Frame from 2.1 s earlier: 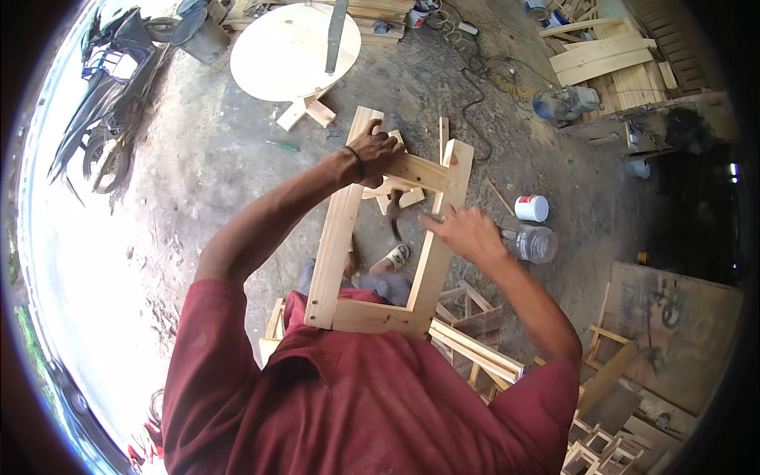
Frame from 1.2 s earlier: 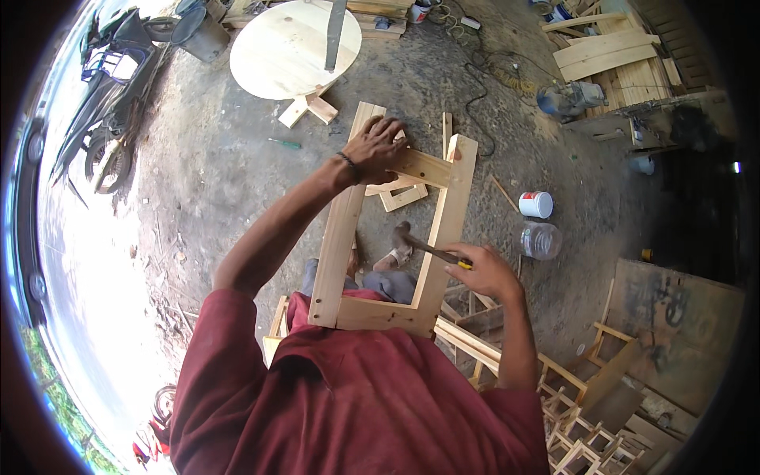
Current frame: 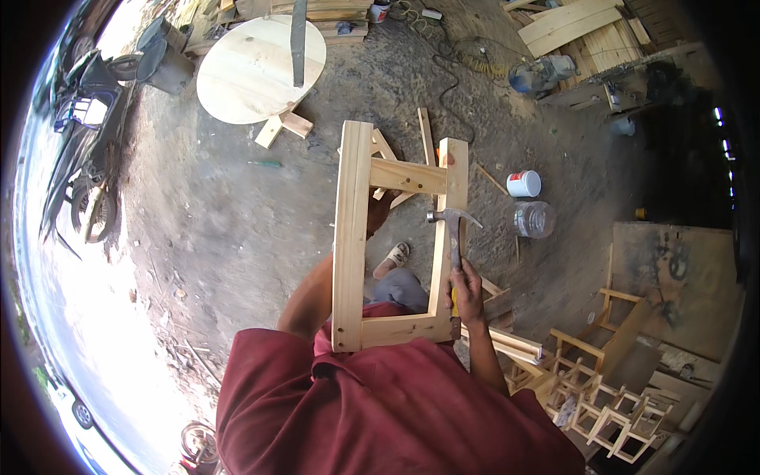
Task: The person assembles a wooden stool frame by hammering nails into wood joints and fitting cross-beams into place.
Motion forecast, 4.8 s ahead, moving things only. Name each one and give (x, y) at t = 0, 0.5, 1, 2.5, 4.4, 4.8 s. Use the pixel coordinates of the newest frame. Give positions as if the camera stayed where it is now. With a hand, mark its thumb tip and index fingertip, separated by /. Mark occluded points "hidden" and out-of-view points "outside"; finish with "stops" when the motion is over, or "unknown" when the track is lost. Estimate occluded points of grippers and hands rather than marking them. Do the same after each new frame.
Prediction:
claw hammer: (455, 243) (445, 243) (461, 212) (431, 195) (417, 208) (430, 217)
left hand: (395, 199)/(387, 185) (318, 167)/(305, 147) (378, 184)/(385, 154) (378, 184)/(381, 157) (381, 186)/(384, 161) (382, 188)/(392, 163)
right hand: (455, 268)/(445, 260) (444, 268)/(441, 269) (454, 250)/(456, 232) (433, 222)/(436, 225) (424, 226)/(428, 227) (420, 232)/(426, 233)

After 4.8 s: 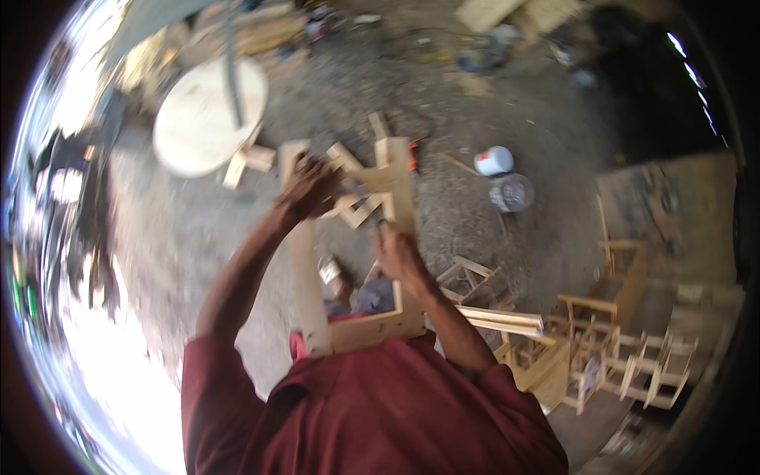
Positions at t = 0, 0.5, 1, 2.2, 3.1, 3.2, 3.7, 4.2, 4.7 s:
wooden stool side frame: (353, 247) (339, 251) (345, 259) (400, 268) (368, 259) (357, 246) (332, 234) (322, 239) (355, 236)
claw hammer: (378, 216) (476, 293) (431, 384) (479, 329) (471, 337) stops
wooden cross-beam plank: (499, 324) (499, 324) (499, 324) (499, 324) (474, 350) (471, 353) (407, 322) (384, 312) (384, 296)
left hand: (333, 199)/(335, 174) (317, 183)/(311, 166) (320, 209)/(305, 175) (383, 332)/(391, 297) (396, 293)/(394, 262) (381, 288)/(382, 256) (354, 290)/(371, 260) (350, 302)/(369, 274) (377, 291)/(384, 258)
right hand: (373, 232)/(381, 232) (460, 312)/(459, 310) (428, 390)/(427, 397) (481, 330)/(491, 332) (457, 349)/(476, 349) (451, 351)/(473, 348) (394, 322)/(414, 313) (370, 315)/(393, 304) (383, 300)/(390, 287)

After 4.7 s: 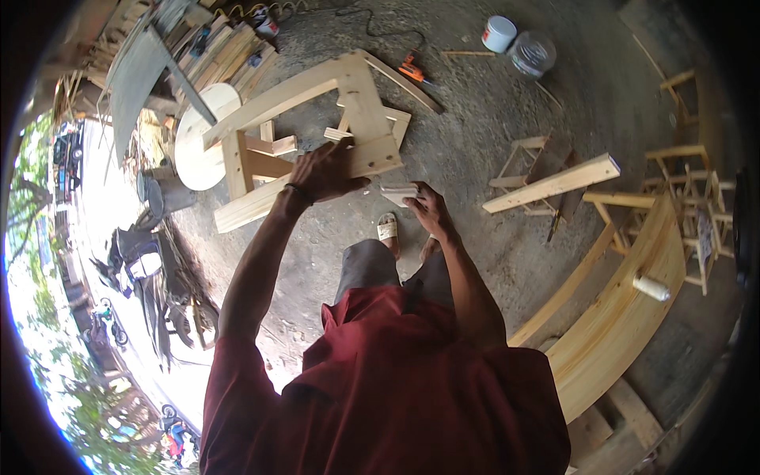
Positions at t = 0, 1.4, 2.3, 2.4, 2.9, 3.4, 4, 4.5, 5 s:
wooden stool side frame: (303, 137) (302, 120) (371, 118) (377, 118) (405, 122) (429, 131) (428, 132) (427, 131) (430, 138)
wooden cross-beam plank: (400, 194) (378, 169) (417, 171) (420, 171) (442, 175) (460, 180) (467, 181) (472, 183) (469, 187)
left hand: (361, 181)/(351, 145) (335, 172)/(323, 147) (408, 178)/(401, 147) (413, 177)/(408, 148) (441, 180)/(434, 152) (462, 185)/(455, 155) (463, 187)/(455, 154) (462, 188)/(452, 155) (462, 194)/(451, 163)
right hand: (405, 200)/(410, 185) (390, 170)/(387, 156) (436, 174)/(432, 160) (440, 175)/(435, 162) (459, 178)/(455, 163) (476, 182)/(470, 164) (487, 179)/(485, 161) (491, 180)/(490, 169) (485, 180)/(488, 172)

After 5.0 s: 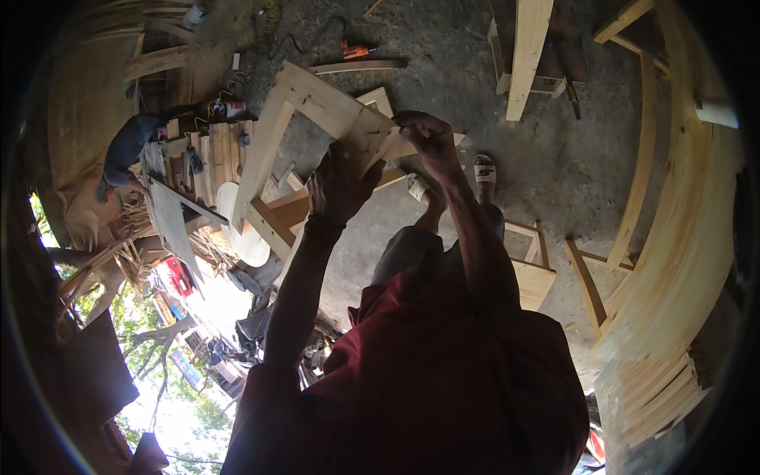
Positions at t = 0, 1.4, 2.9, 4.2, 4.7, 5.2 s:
wooden stool side frame: (302, 152) (300, 166) (308, 167) (309, 166) (309, 167) (304, 177)
wooden cross-beam plank: (404, 144) (412, 157) (409, 158) (416, 158) stops
left hand: (380, 165)/(345, 149) (392, 179)/(359, 161) (396, 178)/(356, 162) (399, 178)/(363, 163) (396, 182)/(360, 164) (396, 184)/(359, 167)
right hand: (401, 130)/(396, 121) (414, 145)/(412, 135) (412, 147)/(410, 139) (424, 147)/(421, 137) (417, 156)/(415, 145) (416, 157)/(414, 143)

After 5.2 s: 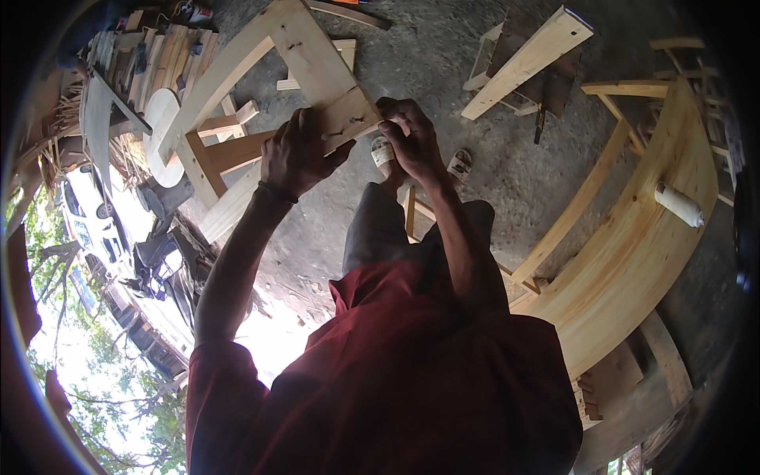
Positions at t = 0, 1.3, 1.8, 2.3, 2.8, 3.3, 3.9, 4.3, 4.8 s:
wooden stool side frame: (255, 107) (255, 121) (260, 102) (263, 118) (253, 125) (258, 126) (256, 122) (258, 124) (251, 136)
claw hammer: (540, 120) (538, 111) (561, 103) (527, 151) (402, 149) (578, 180) (404, 147) (428, 148) (420, 134)
wooden cross-beam plank: (374, 128) (385, 119) (391, 104) hidden hidden hidden hidden hidden (366, 144)
left hand: (349, 145)/(317, 114) (334, 164)/(313, 131) (348, 144)/(323, 109) (364, 142)/(336, 107) (365, 137)/(333, 104) (367, 140)/(335, 105) (367, 139)/(339, 102) (370, 140)/(337, 102) (395, 194)/(358, 168)
right hand: (378, 124)/(382, 110) (533, 108)/(545, 103) (552, 108)/(558, 112) (518, 185)/(518, 184) (445, 175)/(455, 165) (470, 228)/(459, 189) (446, 164)/(453, 158) (461, 187)/(467, 174) (446, 155)/(459, 151)

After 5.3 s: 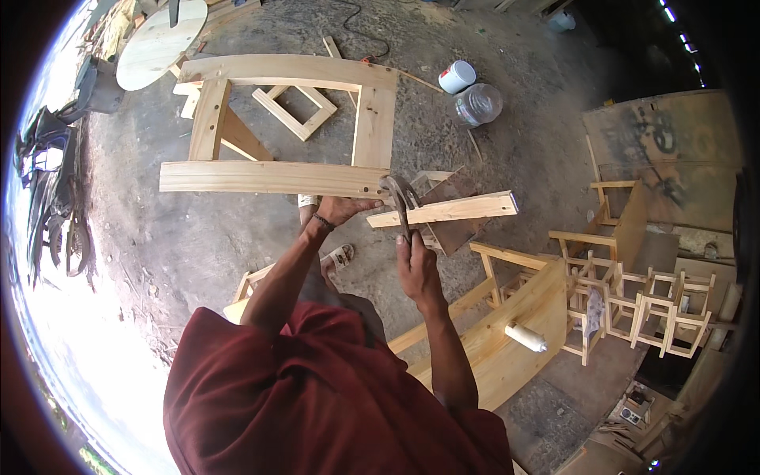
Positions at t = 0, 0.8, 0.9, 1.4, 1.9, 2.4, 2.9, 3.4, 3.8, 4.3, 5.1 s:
claw hammer: (403, 216) (518, 286) (403, 226) (404, 222) (412, 211) (408, 221) (409, 163) (413, 167) (416, 171) (433, 187) (551, 350)
right hand: (402, 239)/(405, 242) (447, 272)/(437, 268) (416, 252)/(414, 258) (407, 250)/(411, 252) (410, 240)/(413, 242) (406, 245)/(409, 253) (382, 188)/(397, 189) (383, 187)/(396, 191) (386, 185)/(390, 185) (414, 208)/(411, 209) (493, 344)/(479, 317)

